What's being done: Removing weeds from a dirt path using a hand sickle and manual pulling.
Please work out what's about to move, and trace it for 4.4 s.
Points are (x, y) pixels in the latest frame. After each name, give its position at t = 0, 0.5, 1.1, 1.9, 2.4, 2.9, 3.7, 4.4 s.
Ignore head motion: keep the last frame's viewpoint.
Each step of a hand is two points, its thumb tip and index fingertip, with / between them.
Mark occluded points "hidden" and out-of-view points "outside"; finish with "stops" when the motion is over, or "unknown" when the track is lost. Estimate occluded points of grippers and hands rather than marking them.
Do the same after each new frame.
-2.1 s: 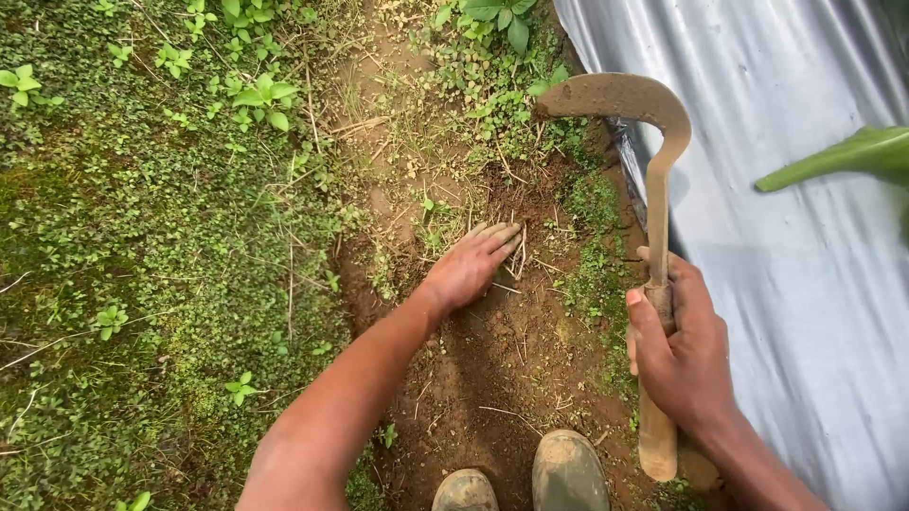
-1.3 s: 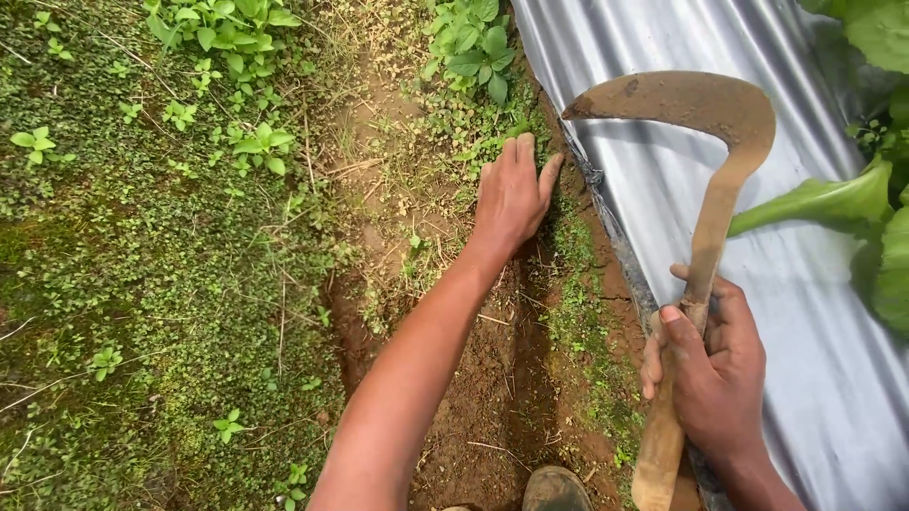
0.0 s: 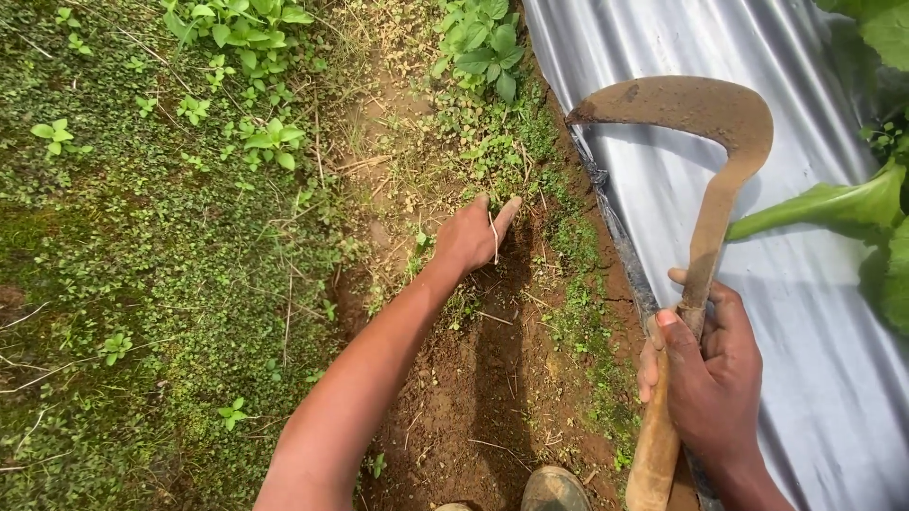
hand sickle with wooden handle: (704, 253) (674, 264) (607, 275) (563, 269) (561, 279) (545, 306) (541, 289) (537, 255)
left hand: (518, 199)/(487, 207) (506, 186)/(505, 208) (503, 203)/(501, 200) (492, 208)/(491, 205) (493, 211)/(483, 217) (469, 222)/(475, 228) (490, 199)/(482, 161) (473, 197)/(472, 165)
right hand: (665, 314)/(669, 278) (644, 324)/(652, 285) (593, 301)/(593, 276) (532, 307)/(542, 289) (530, 317)/(538, 300) (523, 334)/(534, 314) (518, 321)/(532, 303) (510, 290)/(529, 273)

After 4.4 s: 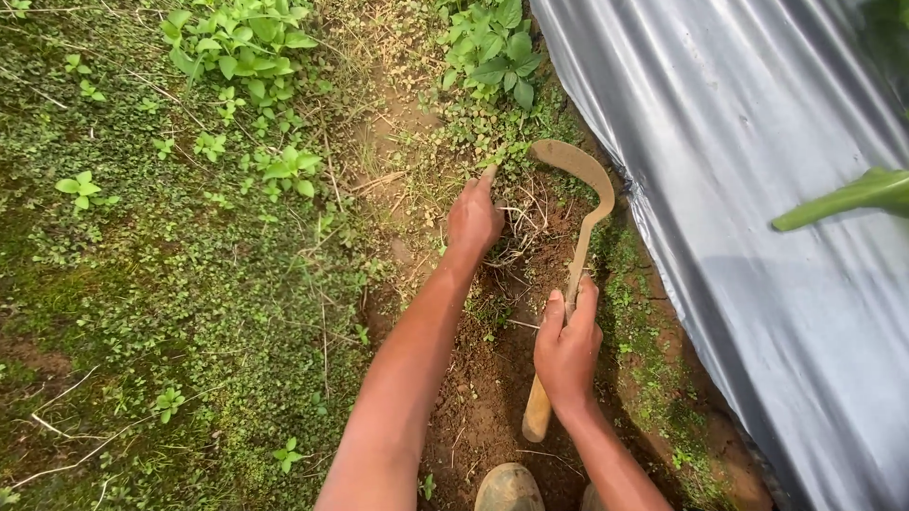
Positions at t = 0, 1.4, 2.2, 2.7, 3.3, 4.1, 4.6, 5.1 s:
hand sickle with wooden handle: (578, 260) (574, 295) (552, 340) (606, 312) (616, 314) (605, 315) (534, 323) (522, 367)
clump of loose weeds and dry stems: (514, 231) (504, 244) (527, 271) (526, 269) (503, 261) (494, 282) (484, 299) (489, 313)
left hand: (499, 206)/(494, 174) (477, 235)/(487, 214) (553, 261)/(539, 211) (550, 276)/(547, 226) (534, 238)/(503, 225) (506, 218)/(505, 246) (486, 267)/(479, 255) (498, 292)/(508, 259)
right hand: (555, 298)/(570, 279) (551, 331)/(561, 312) (537, 361)/(545, 341) (581, 350)/(595, 331) (591, 350)/(596, 333) (584, 352)/(594, 328) (519, 342)/(523, 321) (498, 390)/(500, 378)

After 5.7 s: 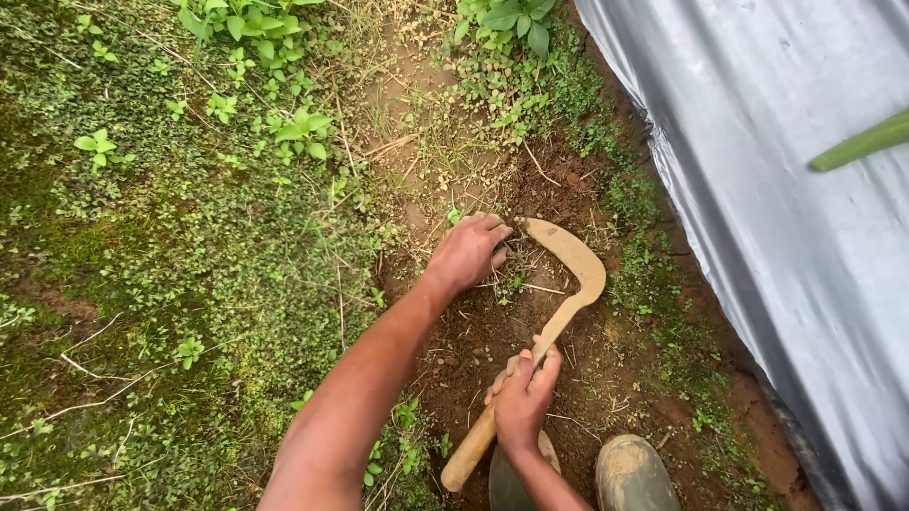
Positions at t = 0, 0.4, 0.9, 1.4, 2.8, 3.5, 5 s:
hand sickle with wooden handle: (548, 334) (522, 347) (639, 278) (625, 281) (594, 272) (549, 270) (546, 315)
clump of loose weeds and dry stems: (506, 274) (504, 275) (513, 273) (502, 273) (444, 262) (464, 265) (466, 269)
left hand: (504, 255)/(510, 230) (509, 268)/(514, 245) (532, 235)/(557, 215) (501, 243)/(506, 216) (496, 296)/(489, 279) (495, 230)/(490, 206) (499, 242)/(500, 215)
right hand: (528, 354)/(527, 345) (503, 366)/(502, 358) (590, 318)/(595, 300) (589, 321)/(598, 298) (575, 305)/(580, 284) (532, 294)/(538, 279) (525, 339)/(526, 326)

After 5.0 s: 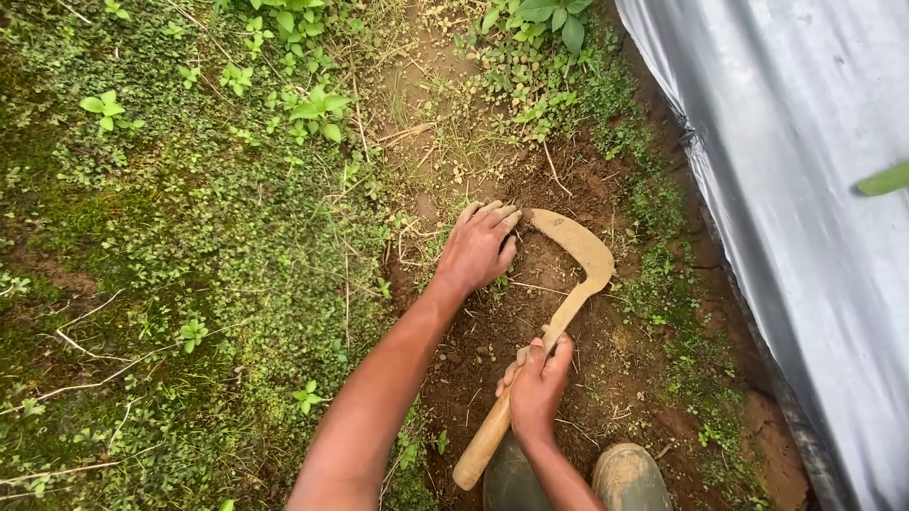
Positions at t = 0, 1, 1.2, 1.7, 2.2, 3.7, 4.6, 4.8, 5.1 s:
hand sickle with wooden handle: (560, 319) (580, 297) (554, 280) (560, 258) (558, 272) (552, 278) (551, 266) (557, 238) (550, 273)
left hand: (516, 241)/(519, 213) (509, 233)/(504, 224) (502, 231)/(501, 225) (496, 239)/(493, 227) (479, 247)/(465, 225) (480, 219)/(462, 193) (430, 217)/(429, 215) (431, 219)/(428, 217) (442, 237)/(444, 242)
right hand: (536, 342)/(538, 329) (558, 321)/(556, 314) (541, 298)/(541, 286) (551, 282)/(548, 270) (560, 290)/(556, 282) (545, 312)/(559, 274) (553, 293)/(565, 265) (552, 274)/(569, 244) (553, 302)/(564, 270)

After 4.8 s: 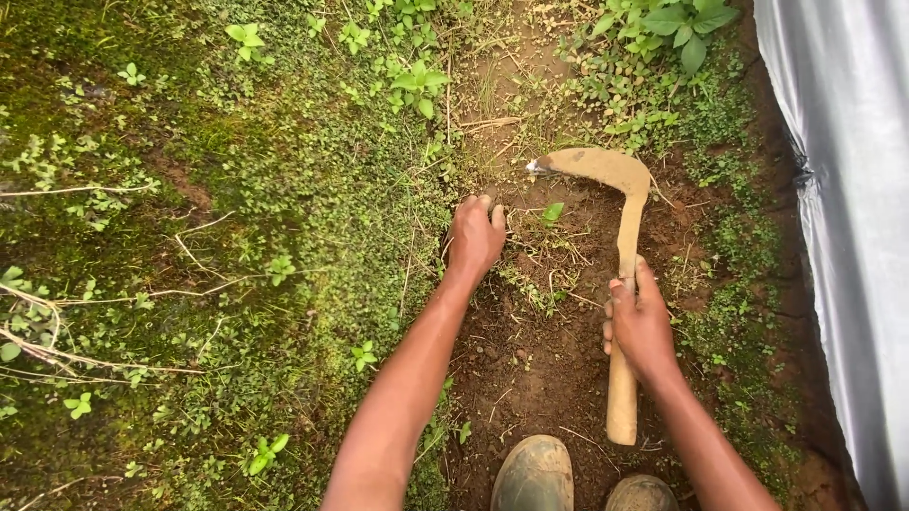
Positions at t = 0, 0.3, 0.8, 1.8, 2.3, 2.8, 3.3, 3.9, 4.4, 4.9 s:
hand sickle with wooden handle: (626, 253) (611, 286) (599, 271) (595, 249) (596, 256) (587, 251) (597, 260) (618, 247) (624, 292) (631, 252)
left hand: (497, 210)/(493, 208) (508, 229)/(507, 235) (519, 244)/(520, 253) (528, 251)/(526, 259) (524, 253)/(507, 236) (529, 269)/(513, 252) (522, 261)/(499, 238) (521, 266)/(499, 241) (520, 272)/(501, 250) (530, 274)/(512, 252)
right hand: (616, 287)/(636, 261) (610, 315)/(625, 286) (600, 295)/(611, 265) (603, 272)/(606, 243) (602, 275)/(598, 238) (593, 274)/(595, 243) (606, 282)/(604, 250) (622, 269)/(624, 238) (628, 320)/(634, 281) (631, 281)/(629, 255)

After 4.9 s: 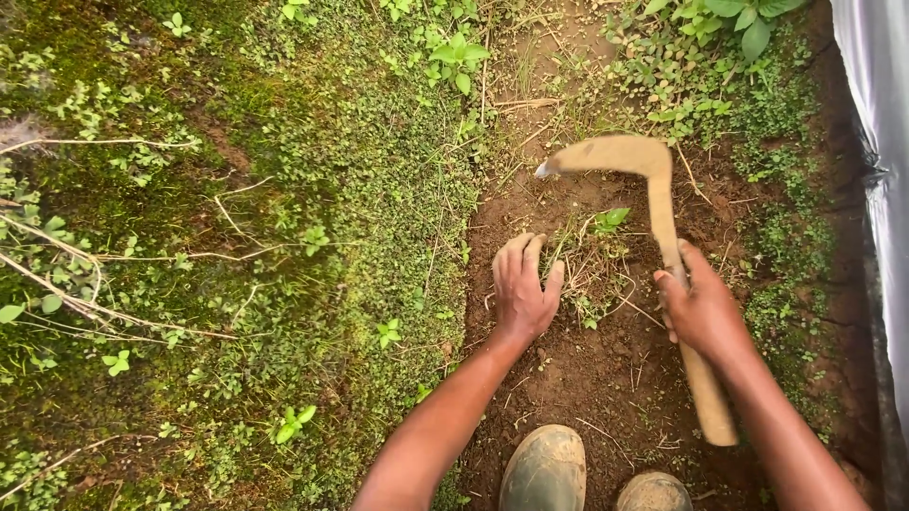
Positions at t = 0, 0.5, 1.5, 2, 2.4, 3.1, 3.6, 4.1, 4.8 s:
hand sickle with wooden handle: (668, 246) (652, 268) (666, 270) (658, 282) (696, 270) (636, 304) (610, 327) (764, 260) outside
clump of loose weeds and dry stems: (585, 261) (585, 261) (585, 261) (585, 261) (585, 261) (607, 267) (580, 279) (563, 269) (561, 246)
left hand: (558, 262)/(540, 238) (507, 234)/(511, 235) (532, 240)/(531, 242) (532, 222)/(528, 216) (537, 213)/(539, 211) (591, 242)/(575, 230) (589, 280)/(586, 250) (601, 358)/(638, 339) (627, 290)/(616, 275)
right hand: (665, 276)/(664, 249) (653, 308)/(660, 270) (646, 310)/(673, 276) (657, 317)/(674, 286) (686, 311)/(707, 275) (627, 339)/(643, 308) (604, 359)/(620, 324) (738, 307)/(771, 269) outside

